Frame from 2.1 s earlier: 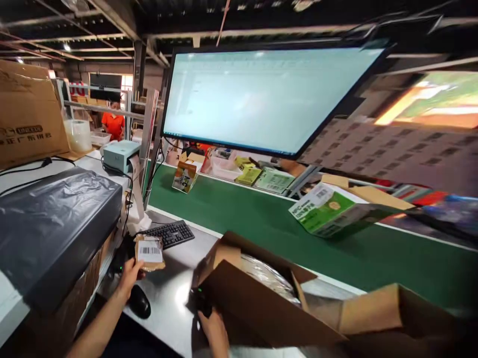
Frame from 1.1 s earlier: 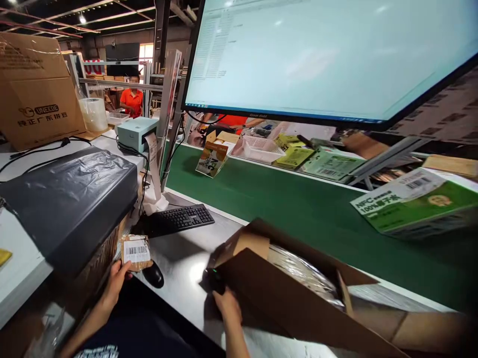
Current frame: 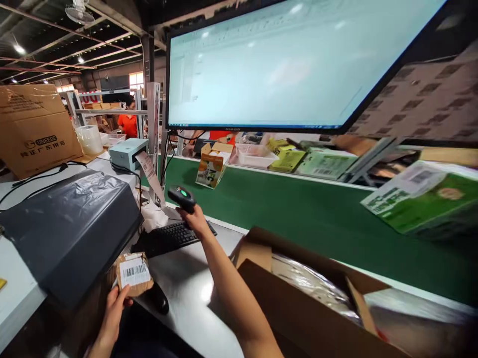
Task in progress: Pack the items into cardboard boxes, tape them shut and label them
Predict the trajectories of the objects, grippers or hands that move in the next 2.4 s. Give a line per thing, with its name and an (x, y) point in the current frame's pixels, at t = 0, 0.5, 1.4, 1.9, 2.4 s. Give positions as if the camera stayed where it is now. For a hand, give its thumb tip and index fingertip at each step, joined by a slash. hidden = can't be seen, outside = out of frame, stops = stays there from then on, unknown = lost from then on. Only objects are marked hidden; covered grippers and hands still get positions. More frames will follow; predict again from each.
cardboard scrap with barcode label: (134, 273) (135, 271) (136, 276) (138, 275) (151, 248)
black handheld barcode scanner: (183, 200) (206, 279) (208, 287) (208, 287) (201, 286)
left hand: (132, 284)/(129, 282) (132, 283)/(129, 281) (132, 287)/(129, 287) (133, 286)/(132, 287) (151, 257)/(148, 255)
right hand: (177, 209)/(180, 207) (204, 287)/(208, 279) unknown

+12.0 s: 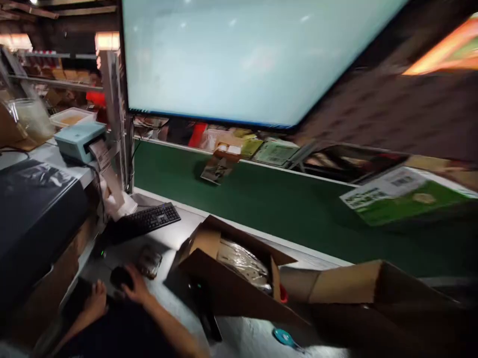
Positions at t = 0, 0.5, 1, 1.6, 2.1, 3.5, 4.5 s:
left hand: (112, 290)/(112, 280) (132, 247)/(132, 234) (132, 247)/(130, 236) (131, 242)/(126, 231) (127, 254)/(126, 238) (132, 251)/(129, 236) (129, 246)/(130, 236)
right hand: (124, 284)/(122, 269) (142, 238)/(140, 230) (135, 239)/(135, 232) (139, 232)/(141, 226) (138, 246)/(137, 239) (139, 246)/(137, 241) (134, 240)/(134, 234)

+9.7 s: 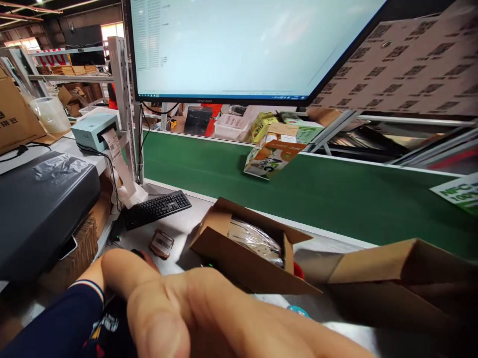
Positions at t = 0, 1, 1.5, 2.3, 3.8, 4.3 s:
cardboard scrap with barcode label: (161, 244) (161, 244) (160, 260) (166, 239) (254, 233) (305, 276)
black handheld barcode scanner: hidden (205, 262) (205, 262) (252, 286) (222, 282) (222, 282)

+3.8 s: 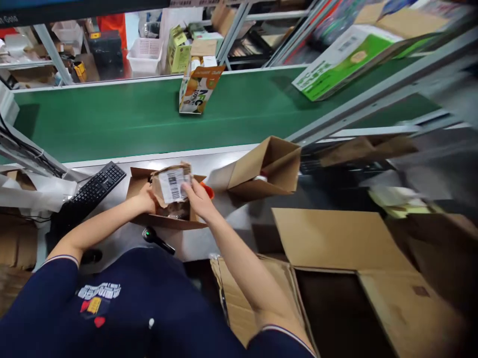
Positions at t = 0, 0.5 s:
cardboard scrap with barcode label: (172, 185) (211, 198)
right hand: (182, 182)/(175, 184) (228, 204)/(226, 207)

